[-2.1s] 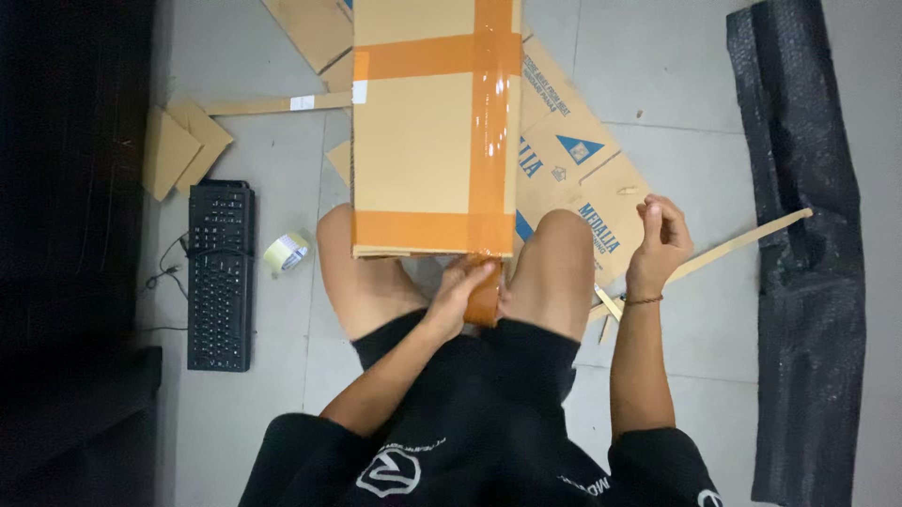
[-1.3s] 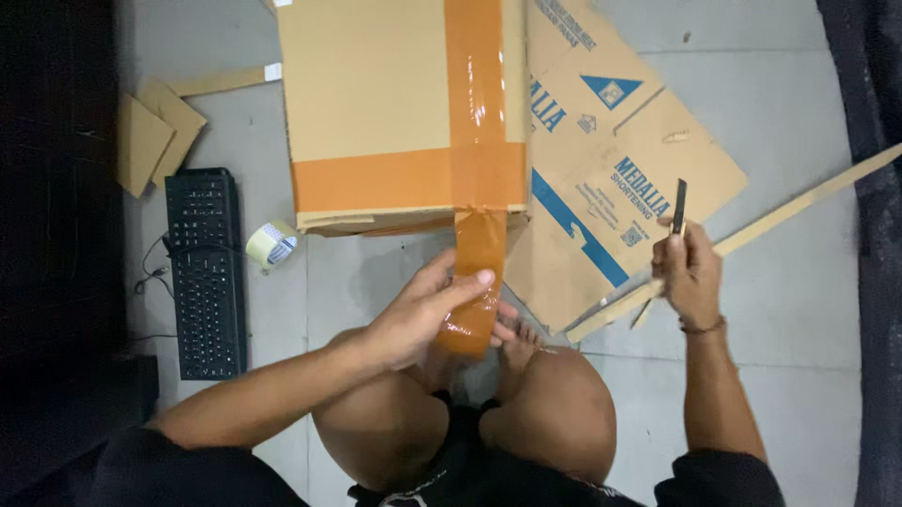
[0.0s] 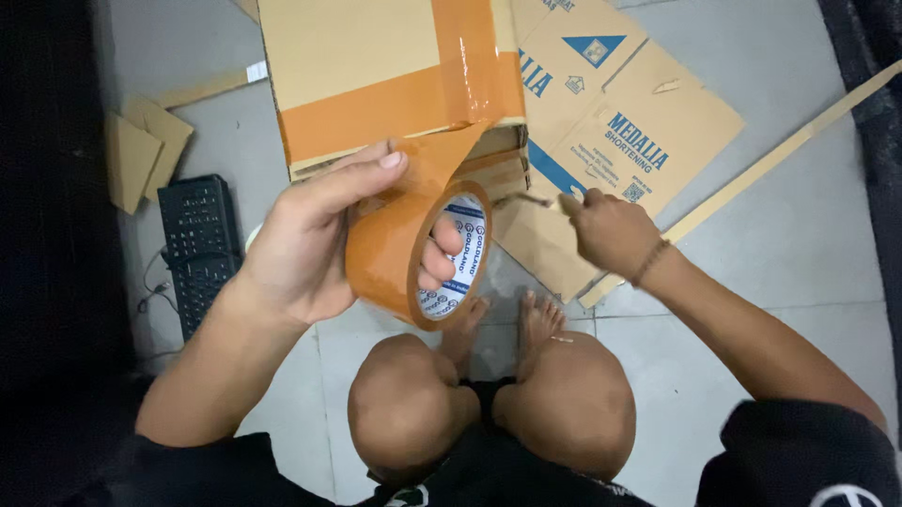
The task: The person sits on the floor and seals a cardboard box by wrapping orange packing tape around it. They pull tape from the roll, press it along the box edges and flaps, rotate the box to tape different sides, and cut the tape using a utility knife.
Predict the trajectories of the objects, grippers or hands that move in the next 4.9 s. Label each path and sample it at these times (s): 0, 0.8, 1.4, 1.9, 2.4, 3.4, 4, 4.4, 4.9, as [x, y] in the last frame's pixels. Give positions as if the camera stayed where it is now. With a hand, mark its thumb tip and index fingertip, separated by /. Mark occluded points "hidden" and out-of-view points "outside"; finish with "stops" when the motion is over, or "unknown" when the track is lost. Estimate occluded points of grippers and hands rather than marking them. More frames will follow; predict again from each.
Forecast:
orange packing tape roll: [419, 253] [393, 226] [375, 213] [371, 224] [367, 226] [367, 255] [495, 237] [517, 247] [511, 248]
utility knife: [550, 203] [582, 222] stops
left hand: [385, 158]/[451, 166] [376, 135]/[432, 144] [342, 107]/[389, 144] [353, 147]/[422, 161] [349, 163]/[417, 169] [350, 171]/[405, 171] [510, 229]/[502, 200] [526, 230]/[517, 193] [515, 200]/[532, 190]
right hand: [577, 225]/[568, 204] [470, 189]/[460, 148] [450, 175]/[442, 124] [438, 240]/[444, 209] [438, 221]/[444, 170] [460, 234]/[437, 182] [471, 172]/[483, 105] [480, 196]/[498, 107] [476, 173]/[510, 60]

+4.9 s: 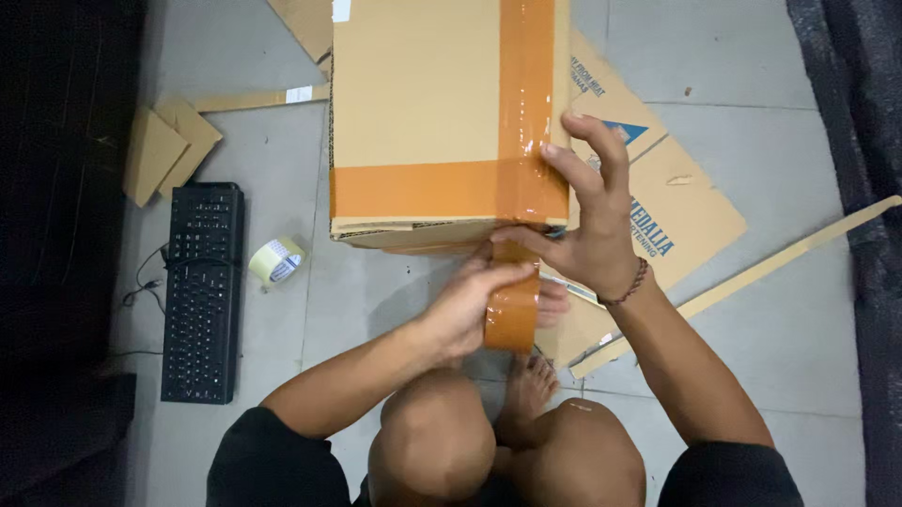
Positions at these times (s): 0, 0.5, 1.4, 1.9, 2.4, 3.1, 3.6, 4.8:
orange packing tape roll: [512, 307] [522, 297] [525, 306] [528, 305] [524, 286] [232, 230] [451, 173] [468, 80]
utility knife: [572, 286] [599, 276] [657, 256] [593, 223] [733, 245] [617, 252] [590, 286] [590, 286]
left hand: [523, 262]/[540, 255] [522, 217]/[561, 244] [496, 230]/[555, 250] [506, 244]/[524, 245] [546, 250]/[553, 258] [237, 245]/[206, 203] [477, 228]/[460, 166] [491, 108]/[482, 60]
right hand: [492, 233]/[544, 142] [575, 258]/[593, 233] [666, 278]/[665, 241] [636, 244]/[605, 210] [727, 282]/[711, 266] [603, 251]/[628, 236] [464, 220]/[479, 138] outside

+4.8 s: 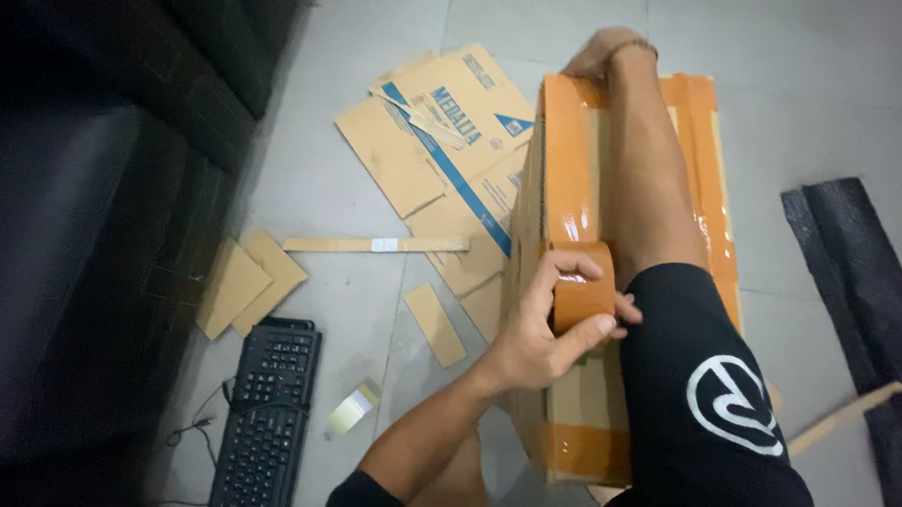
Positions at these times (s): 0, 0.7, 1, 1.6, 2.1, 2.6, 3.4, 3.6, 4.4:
cardboard box with orange tape strips: [620, 268] [620, 268] [620, 268] [624, 245] [635, 302] [638, 326] stops
orange packing tape roll: [582, 289] [579, 257] [566, 235] [561, 378] [546, 487] [541, 456] [550, 444] [559, 444] [555, 468]
left hand: [603, 316]/[596, 276] [604, 286]/[573, 236] [518, 235]/[548, 209] [550, 141]/[529, 118] [539, 145]/[528, 123] [514, 143]/[529, 136] [561, 503]/[532, 452] [557, 466]/[549, 420] [563, 435]/[572, 418]
right hand: [547, 54]/[558, 49] [541, 9]/[528, 28] [558, 213]/[599, 222] [585, 351]/[555, 344] [565, 472]/[532, 458] [559, 443]/[533, 433] [573, 431]/[544, 436] [571, 435]/[551, 409] [549, 417]/[567, 370]

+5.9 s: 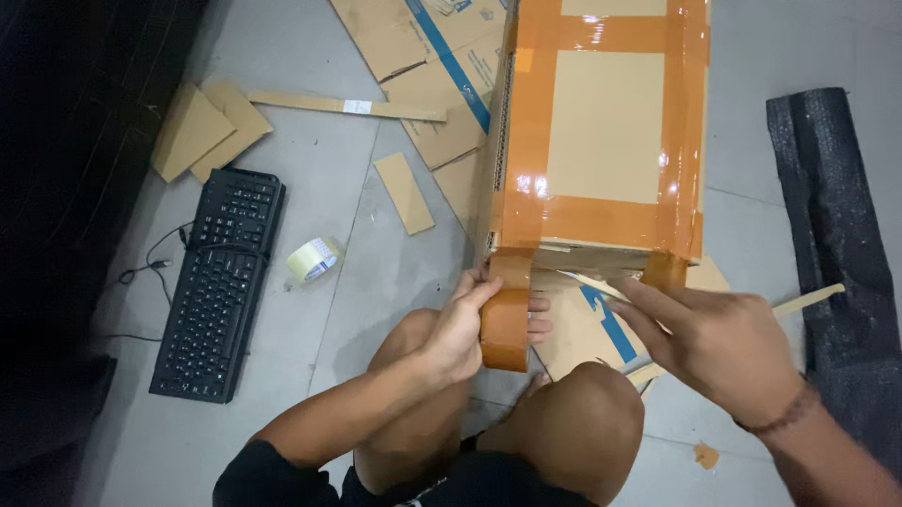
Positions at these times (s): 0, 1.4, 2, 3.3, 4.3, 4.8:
cardboard box with orange tape strips: [603, 113] [603, 113] [466, 94] [519, 184] [588, 202] [601, 201]
orange packing tape roll: [505, 330] [365, 199] hidden hidden [407, 268] [422, 263]
utility knife: [599, 286] hidden [635, 345] stops
left hand: [497, 276]/[505, 275] [392, 227]/[353, 181] [289, 120]/[275, 128] [378, 261]/[403, 264] [451, 254]/[420, 254] [426, 270]/[414, 262]
right hand: [625, 321]/[620, 283] [630, 236]/[640, 158] [365, 227]/[373, 163] [624, 216]/[662, 218] [673, 263]/[726, 269] [447, 315]/[451, 263]

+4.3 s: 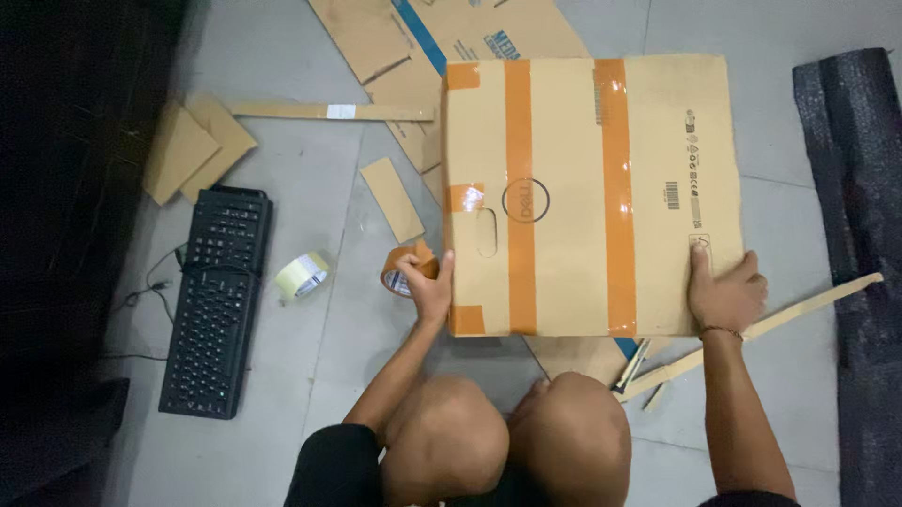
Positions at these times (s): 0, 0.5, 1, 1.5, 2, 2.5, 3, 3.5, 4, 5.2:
orange packing tape roll: [409, 269] [420, 267] [478, 234] [484, 248] [483, 241] [485, 242] [487, 230] [479, 209] [482, 304] [476, 393]
left hand: [454, 253]/[422, 255] [425, 274]/[413, 266] [477, 211]/[475, 205] [506, 271]/[502, 231] [503, 267]/[501, 236] [506, 266]/[506, 240] [506, 255]/[488, 226] [438, 187]/[467, 178] [468, 181]/[449, 155] [431, 191]/[432, 167]
right hand: [691, 251]/[750, 255] [449, 318]/[451, 265] [487, 227]/[491, 211] [477, 81]/[485, 77] [475, 82]/[485, 82] [473, 102]/[486, 101] [465, 69]/[460, 50] [467, 178]/[504, 178] [494, 283]/[480, 296] [484, 380]/[469, 383]

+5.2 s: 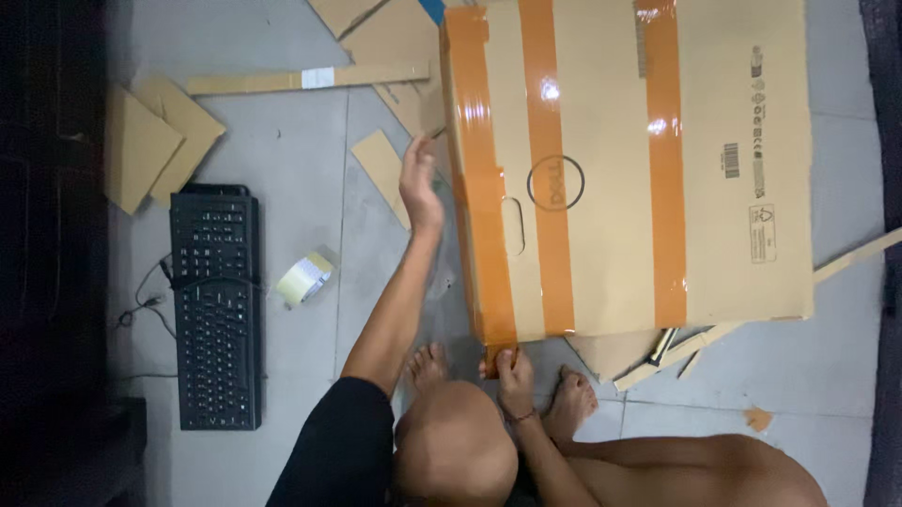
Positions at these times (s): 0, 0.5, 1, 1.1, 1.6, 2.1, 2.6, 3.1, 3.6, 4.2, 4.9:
cardboard box with orange tape strips: [627, 166] [627, 166] [627, 166] [627, 166] [609, 151] [686, 248] [747, 121] [768, 50] [780, 39] [739, 34] hidden
orange packing tape roll: [498, 361] [481, 344] [482, 332] [481, 328] [457, 314] [437, 290] [478, 80] [535, 17] [550, 267] [513, 227] [499, 202]
left hand: [432, 157]/[429, 127] [529, 6]/outside [469, 296]/[473, 276] [448, 259]/[442, 227] [451, 186]/[475, 187] [413, 192]/[454, 196] [433, 26]/outside outside outside outside unknown
right hand: [505, 347]/[489, 349] [491, 328]/[474, 331] [490, 338]/[524, 304] [580, 381]/[597, 333] [769, 248]/[747, 214] outside outside outside [590, 207]/[543, 224] [521, 214]/[497, 214] [511, 184]/[490, 177]

